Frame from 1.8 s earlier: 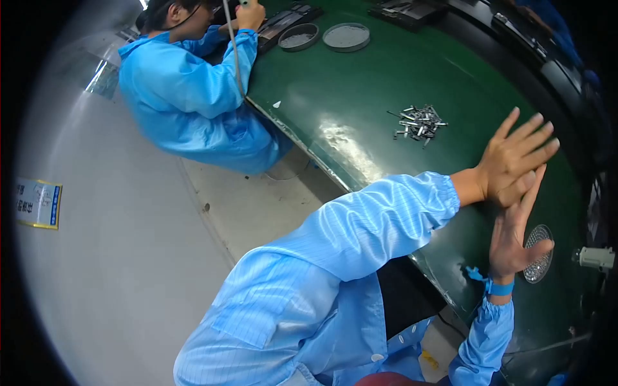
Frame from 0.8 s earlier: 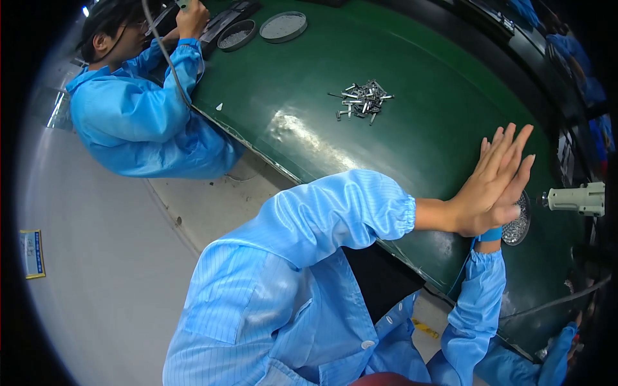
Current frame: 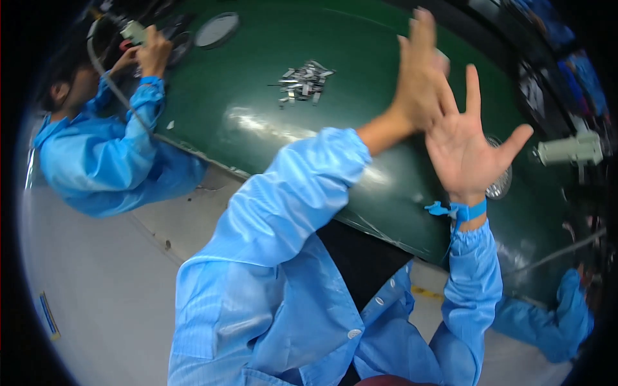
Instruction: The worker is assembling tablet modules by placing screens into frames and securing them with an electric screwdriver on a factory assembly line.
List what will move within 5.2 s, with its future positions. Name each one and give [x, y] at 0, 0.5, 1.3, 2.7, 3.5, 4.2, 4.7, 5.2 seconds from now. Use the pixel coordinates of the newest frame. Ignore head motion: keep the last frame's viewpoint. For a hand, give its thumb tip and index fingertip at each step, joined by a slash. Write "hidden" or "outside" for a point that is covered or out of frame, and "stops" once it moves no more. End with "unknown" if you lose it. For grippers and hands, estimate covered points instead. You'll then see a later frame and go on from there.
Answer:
black tablet module with silver panels: hidden [528, 96] [528, 96] [528, 96] [528, 96] [528, 96] [528, 96] [464, 49]
left hand: [454, 72]/[433, 20] [390, 26]/[434, 32] [386, 28]/[432, 30] [229, 249]/[235, 248] [270, 212]/[280, 218] [242, 204]/[252, 193] [422, 177]/[421, 164] [457, 54]/[425, 35]
right hand: [531, 130]/[461, 63] [533, 124]/[471, 58] [493, 95]/[458, 62] [430, 293]/[421, 285] [399, 283]/[397, 282] [402, 292]/[405, 288] [548, 125]/[558, 143] [552, 123]/[554, 115]

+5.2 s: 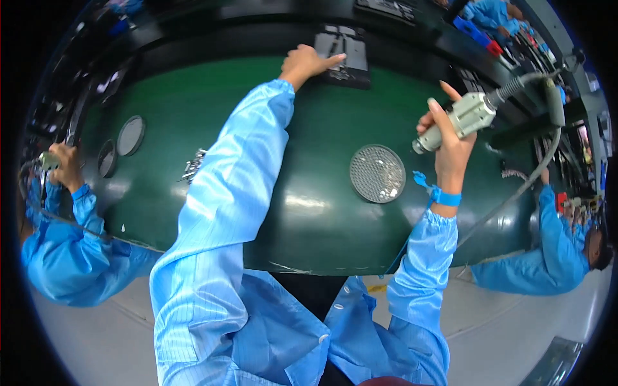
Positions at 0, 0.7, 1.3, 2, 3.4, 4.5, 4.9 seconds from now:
pale green electric screwdriver: [461, 119] [458, 121] [468, 127] [459, 129] [403, 113] [338, 97] [333, 89]
black tablet module with silver panels: [342, 53] [317, 78] [305, 200] [305, 200] [320, 221] [313, 227] [312, 228]
small metal part: hidden hidden hidden [263, 144] [284, 151] hidden hidden
left hand: [335, 61]/[303, 55] [302, 78]/[303, 84] [237, 210]/[226, 204] [252, 154]/[251, 144] [278, 154]/[281, 149] [280, 154]/[286, 150] unknown
right hand: [432, 101]/[439, 87] [423, 107]/[431, 108] [431, 107]/[435, 105] [424, 110]/[429, 110] [367, 97]/[350, 107] [306, 86]/[283, 92] unknown

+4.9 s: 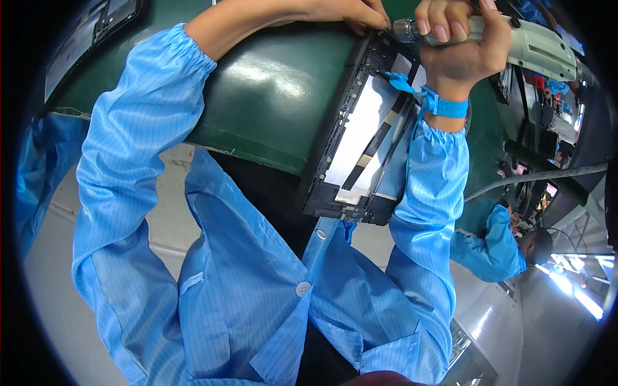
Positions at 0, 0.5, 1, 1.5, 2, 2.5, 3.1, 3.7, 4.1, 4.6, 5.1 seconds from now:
pale green electric screwdriver: [507, 32] [504, 20] [500, 22] [505, 21] [547, 88] [529, 148] [526, 124] [522, 121] [522, 119] [523, 114] [529, 131]
black tablet module with silver panels: [370, 131] [368, 131] [370, 130] [379, 136] [377, 52] outside hidden hidden hidden hidden outside
black tablet module with silver panels: hidden hidden [504, 62] [504, 62] [504, 62] [504, 62] hidden hidden hidden hidden outside

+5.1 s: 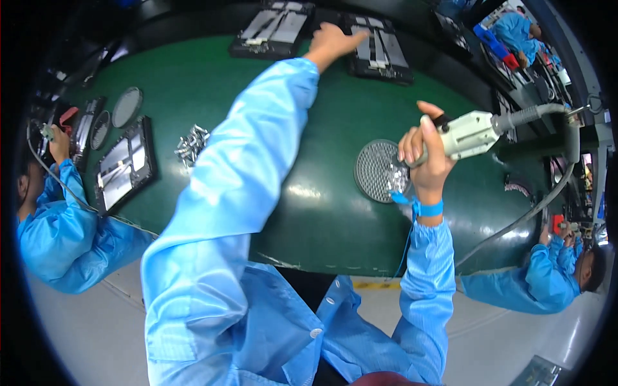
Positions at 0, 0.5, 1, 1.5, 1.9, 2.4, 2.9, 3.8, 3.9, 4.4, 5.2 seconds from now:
pale green electric screwdriver: [460, 138] [460, 145] [470, 141] [469, 140] [468, 142] [464, 141] [466, 142] [437, 126] [397, 100] [320, 97] [318, 94]
black tablet module with silver panels: [379, 48] [374, 42] [304, 177] [304, 196] [304, 196] [304, 196] [304, 196] [313, 213] [320, 221] [315, 224] [307, 227]
small metal part: hidden hidden hidden hidden [181, 135] [259, 102] [273, 121] [288, 137] [296, 145] hidden hidden
left hand: [367, 40]/[326, 29] [371, 34]/[344, 17] [278, 185]/[262, 147] [183, 129]/[188, 119] [183, 131]/[183, 124] [255, 104]/[261, 96] [270, 124]/[273, 115] [280, 137]/[286, 131] [288, 147]/[293, 140] [285, 146]/[294, 140] [283, 145]/[290, 142]
right hand: [429, 120]/[420, 102] [429, 127]/[426, 112] [446, 123]/[436, 105] [442, 123]/[432, 107] [441, 124]/[431, 108] [436, 125]/[427, 112] [437, 127]/[430, 115] [404, 111]/[386, 103] [357, 92]/[335, 92] [292, 90]/[275, 96] [306, 74]/[281, 81]

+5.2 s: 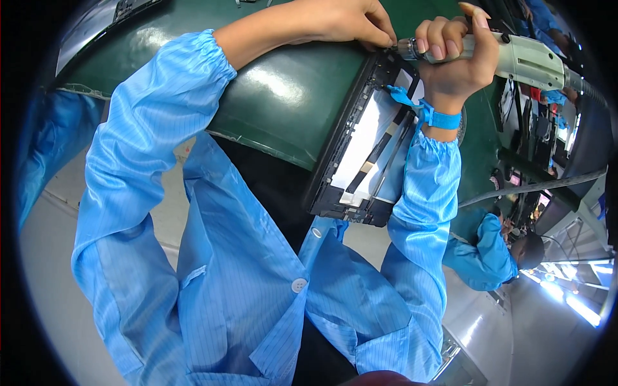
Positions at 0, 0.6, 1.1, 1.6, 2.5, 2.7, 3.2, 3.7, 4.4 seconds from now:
pale green electric screwdriver: [504, 55] [499, 41] [504, 48] [536, 112] [517, 156] [517, 154] [520, 135] [516, 134] [516, 129]
black tablet module with silver panels: [372, 143] [371, 141] [375, 154] [393, 109] hidden hidden hidden hidden hidden
left hand: [393, 43]/[392, 43] [395, 45]/[395, 43] [388, 79]/[378, 49] [349, 168]/[363, 115] outside [415, 41]/[415, 31] [434, 60]/[430, 53] [437, 62]/[430, 55] [439, 65]/[439, 59]
right hand: [501, 29]/[485, 13] [488, 13]/[473, 30] outside/[452, 2] [546, 70]/[526, 54] [511, 133]/[502, 121] [510, 131]/[502, 119] [511, 110]/[502, 101] [509, 107]/[499, 98] [510, 102]/[495, 100]

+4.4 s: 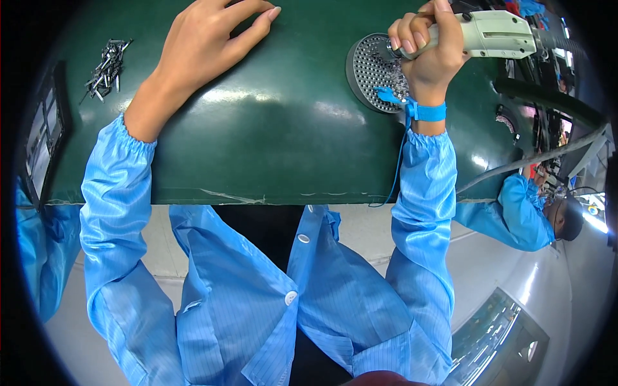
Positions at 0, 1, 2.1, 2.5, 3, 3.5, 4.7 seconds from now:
pale green electric screwdriver: [476, 35] [497, 44] [487, 55] [501, 61] [497, 57] [500, 58] [503, 60]
black tablet module with silver panels: hidden hidden outside [248, 59] [257, 106] stops
small metal part: hidden hidden hidden hidden hidden [102, 66] outside
left hand: [271, 15]/[268, 9] [275, 11]/outside outside [216, 93]/[180, 56] [88, 85]/[79, 83] [96, 73]/[91, 64] outside
right hand: [445, 1]/[423, 10] [478, 13]/outside [455, 26]/[449, 15] [473, 28]/[459, 13] [470, 25]/[455, 10] stops

